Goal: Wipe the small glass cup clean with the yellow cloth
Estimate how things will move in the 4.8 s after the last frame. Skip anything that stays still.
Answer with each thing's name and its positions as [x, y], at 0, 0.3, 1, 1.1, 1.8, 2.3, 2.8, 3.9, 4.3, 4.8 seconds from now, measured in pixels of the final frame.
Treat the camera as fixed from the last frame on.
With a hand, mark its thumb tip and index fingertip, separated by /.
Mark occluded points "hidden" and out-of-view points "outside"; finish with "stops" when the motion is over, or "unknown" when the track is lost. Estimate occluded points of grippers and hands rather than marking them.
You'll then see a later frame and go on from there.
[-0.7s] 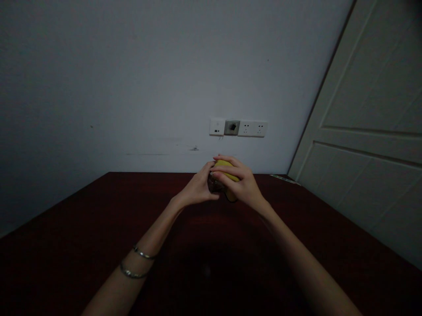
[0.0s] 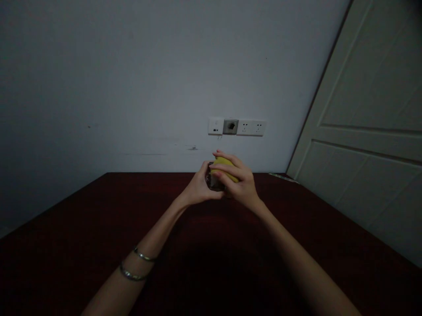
yellow cloth: [226, 169] [224, 170] [229, 169] [230, 178] [227, 174] [229, 174] [228, 174] [225, 178] stops
left hand: [226, 194]/[221, 166] [224, 193]/[219, 168] [227, 194]/[219, 169] [228, 194]/[220, 170] [224, 189]/[218, 167] [226, 190]/[217, 167] [227, 192]/[220, 167] [222, 179]/[220, 180] [216, 189]/[218, 173] [220, 193]/[206, 155]
right hand: [217, 172]/[210, 168] [214, 175]/[208, 170] [222, 168]/[215, 163] [227, 164]/[219, 159] [220, 168]/[214, 161] [219, 169]/[213, 162] [220, 167]/[215, 160] [217, 191]/[217, 154] [215, 187]/[218, 154] [217, 170]/[218, 156]

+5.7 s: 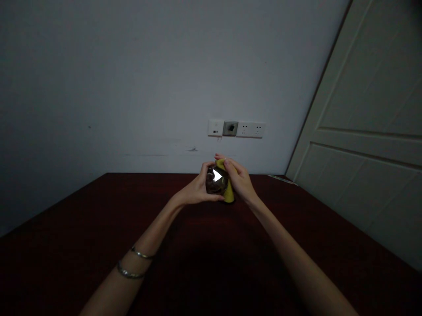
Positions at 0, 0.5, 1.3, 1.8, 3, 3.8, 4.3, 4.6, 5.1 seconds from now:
small glass cup: [216, 179] [216, 180] [214, 182] [213, 182] [212, 179] [208, 175] stops
yellow cloth: [228, 182] [227, 179] [225, 178] [225, 178] [226, 181] [219, 176] [222, 179] stops
left hand: [224, 199]/[219, 164] [225, 199]/[219, 164] [224, 201]/[218, 166] [223, 199]/[218, 168] [223, 197]/[218, 169] [222, 190]/[220, 171] [222, 193]/[219, 173] [222, 193]/[217, 173] [216, 187]/[218, 176]
right hand: [223, 162]/[215, 159] [223, 162]/[215, 160] [215, 168]/[210, 163] [215, 168]/[210, 163] [220, 166]/[215, 160] [210, 182]/[204, 177] [212, 180]/[207, 176] [215, 175]/[210, 171] [212, 194]/[215, 159]

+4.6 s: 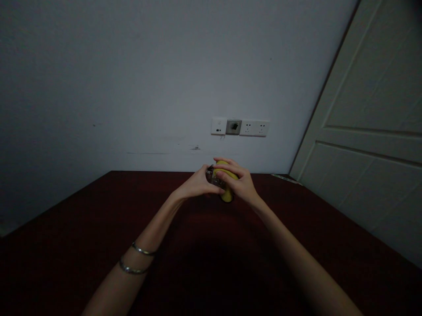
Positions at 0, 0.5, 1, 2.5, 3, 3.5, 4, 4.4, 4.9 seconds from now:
small glass cup: [214, 176] [211, 175] [212, 174] [216, 171] [213, 172] [214, 172] [212, 173] [217, 176] [221, 181]
yellow cloth: [226, 179] [226, 179] [225, 177] [227, 176] [227, 174] [228, 176] [227, 174] [232, 180] [235, 182]
left hand: [225, 191]/[220, 171] [219, 185]/[221, 174] [222, 181]/[224, 177] [229, 191]/[218, 161] [228, 187]/[216, 161] [227, 186]/[216, 160] [226, 189]/[216, 159] [229, 194]/[222, 163] [230, 199]/[225, 167]
right hand: [218, 173]/[213, 169] [214, 192]/[218, 157] [211, 191]/[220, 153] [228, 159]/[221, 152] [222, 167]/[217, 157] [222, 165]/[217, 157] [217, 167]/[212, 159] [220, 164]/[215, 160] [219, 166]/[214, 164]

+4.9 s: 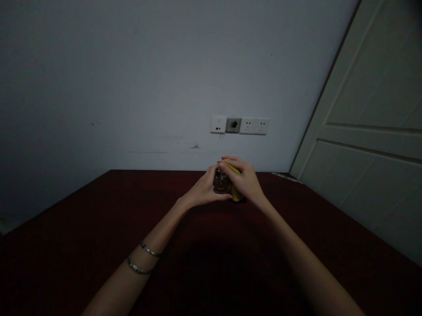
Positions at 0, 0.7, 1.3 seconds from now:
yellow cloth: [236, 182] [224, 170] [229, 171]
left hand: [231, 198]/[226, 167] [231, 190]/[224, 162] [233, 190]/[224, 163]
right hand: [220, 166]/[216, 164] [217, 175]/[209, 169] [221, 174]/[213, 167]

